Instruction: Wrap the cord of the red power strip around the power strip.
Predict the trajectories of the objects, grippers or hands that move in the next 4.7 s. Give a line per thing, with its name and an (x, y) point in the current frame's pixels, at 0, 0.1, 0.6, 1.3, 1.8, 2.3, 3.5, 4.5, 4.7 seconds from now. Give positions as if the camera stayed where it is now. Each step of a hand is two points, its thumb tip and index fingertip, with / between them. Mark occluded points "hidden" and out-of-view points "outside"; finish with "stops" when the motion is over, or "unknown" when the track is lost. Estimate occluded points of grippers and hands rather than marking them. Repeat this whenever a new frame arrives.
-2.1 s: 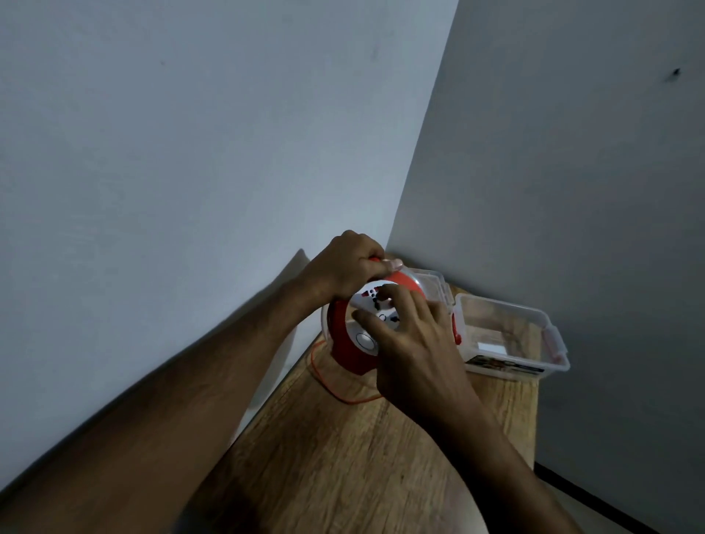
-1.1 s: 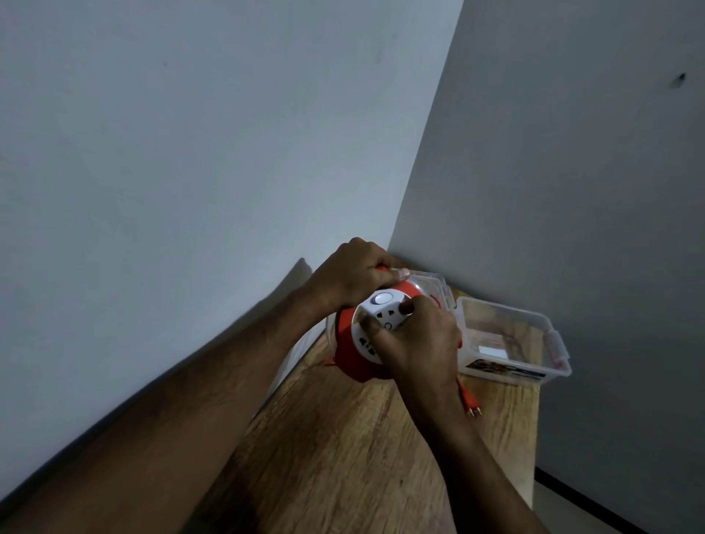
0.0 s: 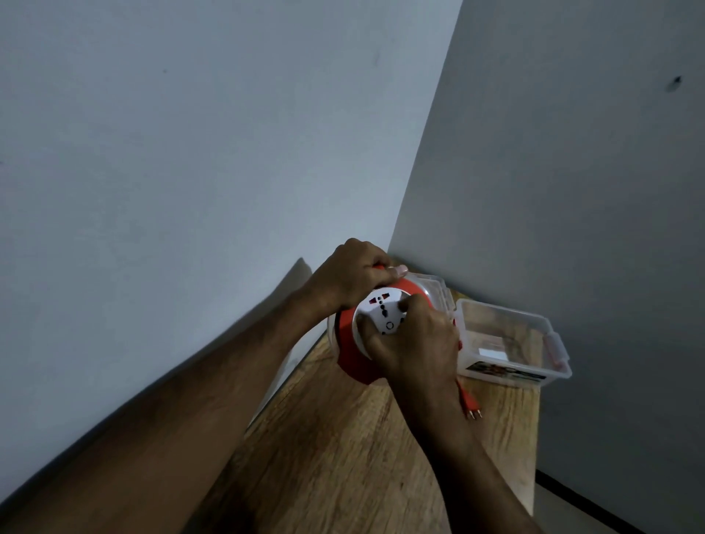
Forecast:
right hand: (357, 318)/(396, 296) (358, 320)/(395, 294) (379, 384)/(366, 321) (358, 317)/(394, 291) (377, 376)/(367, 317) (349, 327)/(381, 294) (367, 355)/(377, 303) (372, 372)/(370, 314) (359, 342)/(388, 300)

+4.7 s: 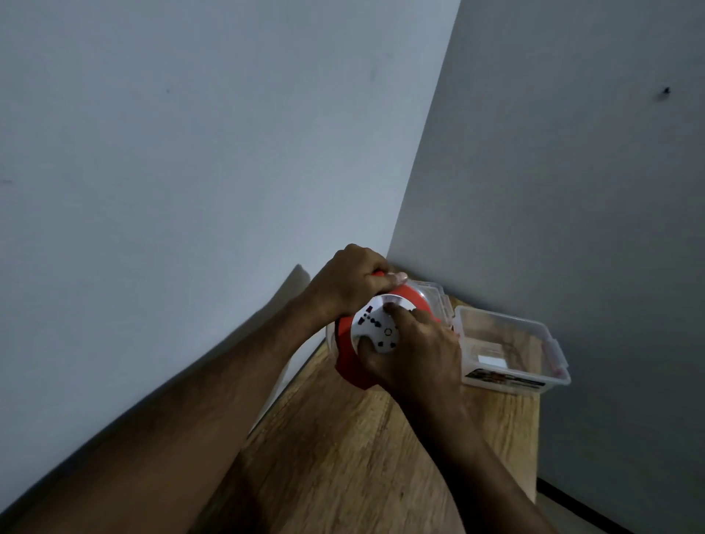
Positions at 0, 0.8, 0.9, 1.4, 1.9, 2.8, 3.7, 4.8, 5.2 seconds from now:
red and white power strip reel: (386, 331) (375, 337) (373, 336) (381, 331) (374, 340) (372, 342) (372, 331) (372, 325) (379, 323)
left hand: (407, 271)/(389, 290) (402, 278)/(378, 297) (399, 280)/(380, 295) (403, 269)/(381, 291) (400, 282)/(379, 302) (412, 291)/(379, 300) (397, 271)/(376, 287) (390, 263)/(375, 283) (396, 261)/(376, 284)
right hand: (358, 351)/(386, 308) (375, 388)/(359, 337) (371, 387)/(358, 331) (353, 349)/(381, 306) (385, 382)/(353, 341) (388, 382)/(364, 330) (432, 317)/(416, 319) (433, 334)/(429, 329) (388, 362)/(369, 314)

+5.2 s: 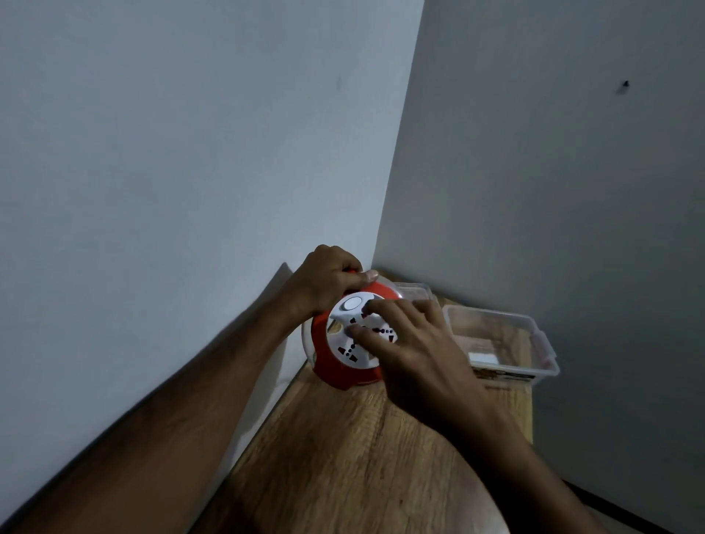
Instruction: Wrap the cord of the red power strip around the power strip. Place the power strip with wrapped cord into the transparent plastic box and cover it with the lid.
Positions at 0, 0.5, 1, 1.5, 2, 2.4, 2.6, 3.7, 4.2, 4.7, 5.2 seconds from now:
red and white power strip reel: (362, 331) (364, 334) (365, 336) (372, 328) (372, 325) (375, 318) (376, 320) (348, 403) (338, 418) (338, 417) (333, 415)
left hand: (376, 267)/(358, 291) (384, 277)/(364, 289) (403, 287)/(379, 283) (404, 279)/(376, 276) (399, 274)/(373, 278) (394, 263)/(369, 272) (389, 263)/(368, 274) (328, 365)/(332, 358) (325, 383)/(326, 371) (328, 387)/(327, 375) (397, 343)/(386, 325)
right hand: (374, 370)/(351, 323) (365, 384)/(350, 329) (372, 371)/(353, 323) (364, 352)/(363, 302) (348, 327)/(377, 293) (348, 312)/(376, 284) (394, 306)/(405, 304) (373, 386)/(383, 366) (360, 406)/(362, 381) (362, 402)/(367, 388) (464, 367)/(473, 353)

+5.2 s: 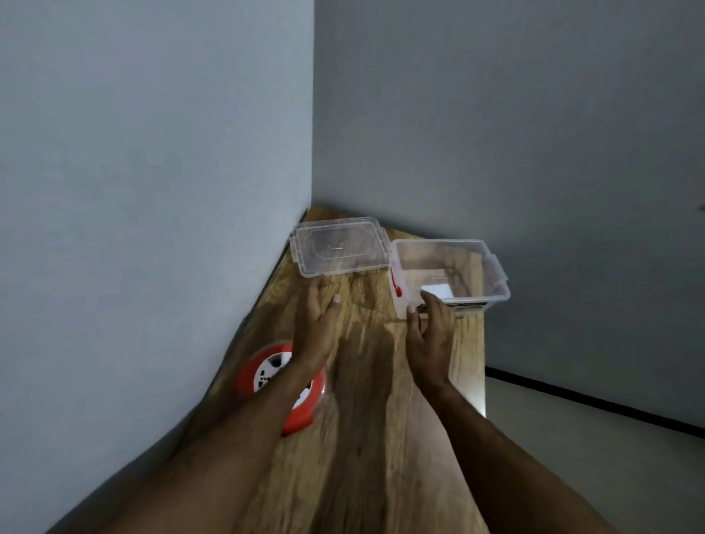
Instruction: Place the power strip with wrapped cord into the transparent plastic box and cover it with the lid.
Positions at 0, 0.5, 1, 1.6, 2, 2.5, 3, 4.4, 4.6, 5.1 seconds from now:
red and white power strip reel: (282, 384) (282, 384) (282, 384) (282, 384) (282, 384) (282, 384) (282, 384) (360, 328) (411, 350) (423, 390)
transparent plastic box: (445, 277) (440, 277) (436, 280) (429, 333) (421, 378) (419, 391) (422, 399) stops
left hand: (337, 297)/(323, 276) (404, 261)/(397, 259) (398, 261)/(391, 253) (386, 306)/(378, 293) (372, 354)/(367, 344) (349, 360)/(338, 339) (235, 357)/(224, 343) (324, 301)/(312, 292) (385, 319)/(371, 308) (403, 362)/(396, 349)
right hand: (412, 310)/(421, 293) (499, 272)/(515, 262) (489, 274)/(490, 269) (494, 353)/(500, 343) (493, 417)/(499, 402) (504, 409)/(537, 406) (332, 364)/(347, 335) (409, 291)/(420, 289) (475, 322)/(479, 324) (481, 379)/(492, 370)

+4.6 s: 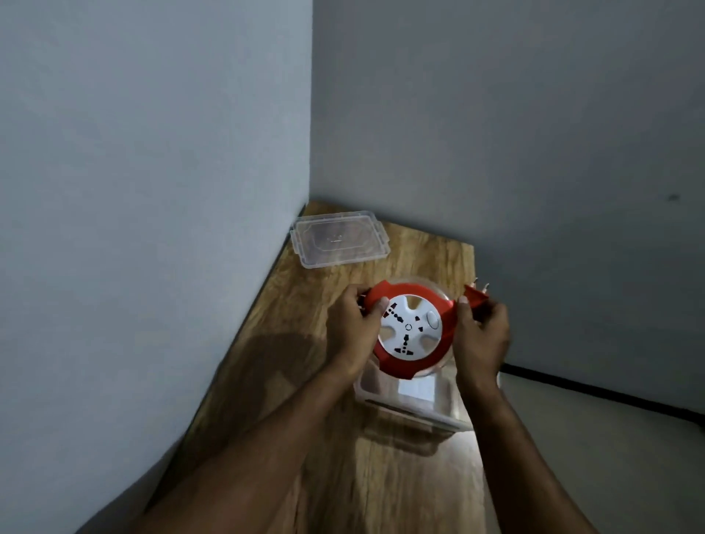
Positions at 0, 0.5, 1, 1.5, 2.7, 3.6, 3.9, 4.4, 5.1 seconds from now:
red and white power strip reel: (409, 327) (424, 365) (421, 375) (418, 373) (401, 364) stops
transparent plastic lid: (339, 239) (339, 239) (339, 239) (339, 239) (339, 239) (345, 230) (365, 218) (420, 253) (429, 376)
left hand: (384, 297)/(372, 288) (401, 339)/(394, 328) (395, 353)/(397, 345) (405, 341)/(401, 325) (326, 235)/(305, 231) (299, 227)/(296, 232) (309, 222)/(310, 221) (351, 239)/(342, 238) (374, 338)/(359, 365)
right hand: (467, 297)/(471, 299) (473, 352)/(483, 343) (471, 357)/(473, 354) (469, 392)/(465, 387) (392, 231)/(407, 220) (396, 229)/(394, 228) (422, 231)/(417, 213) (486, 270)/(490, 268) (498, 384)/(505, 414)

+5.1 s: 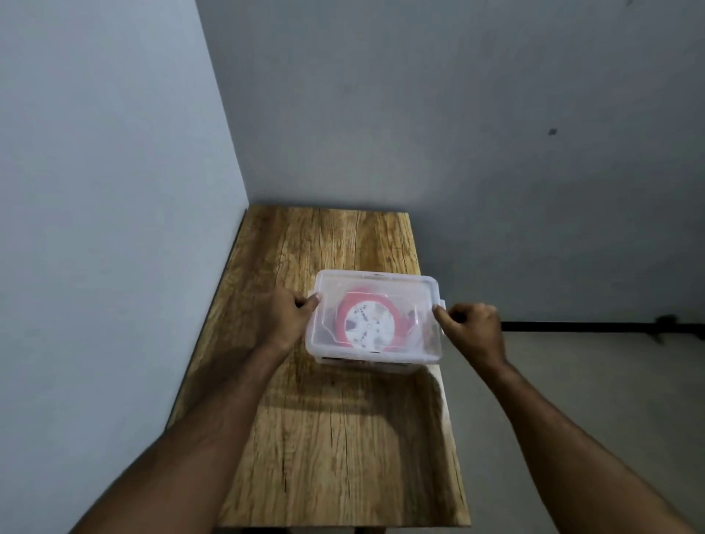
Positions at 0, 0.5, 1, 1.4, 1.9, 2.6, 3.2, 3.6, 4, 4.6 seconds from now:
red and white power strip reel: (370, 325) (370, 325) (370, 325) (370, 325) (370, 325) (370, 325) (370, 325) (370, 325) (370, 325) (333, 275)
transparent plastic box: (373, 331) (373, 331) (373, 331) (373, 331) (373, 331) (373, 331) (373, 331) (373, 331) (373, 331) (337, 280)
transparent plastic lid: (374, 315) (371, 316) (342, 315) (338, 314) (338, 313) (338, 313) (339, 311) (338, 314) (341, 314) (338, 277)
left hand: (320, 295)/(311, 319) (319, 293)/(309, 311) (346, 301)/(324, 275) (342, 307)/(319, 277) (337, 308)/(320, 280) (292, 301)/(295, 307) (288, 292)/(279, 298) (342, 315)/(323, 309) (311, 303)/(277, 272) (305, 276)/(297, 271)
right hand: (435, 308)/(444, 331) (426, 312)/(436, 330) (397, 304)/(395, 314) (393, 302)/(398, 313) (344, 310)/(362, 279) (341, 311)/(345, 286) (342, 310)/(345, 285) (340, 311)/(344, 288) (362, 301)/(397, 276) (363, 266)/(372, 261)

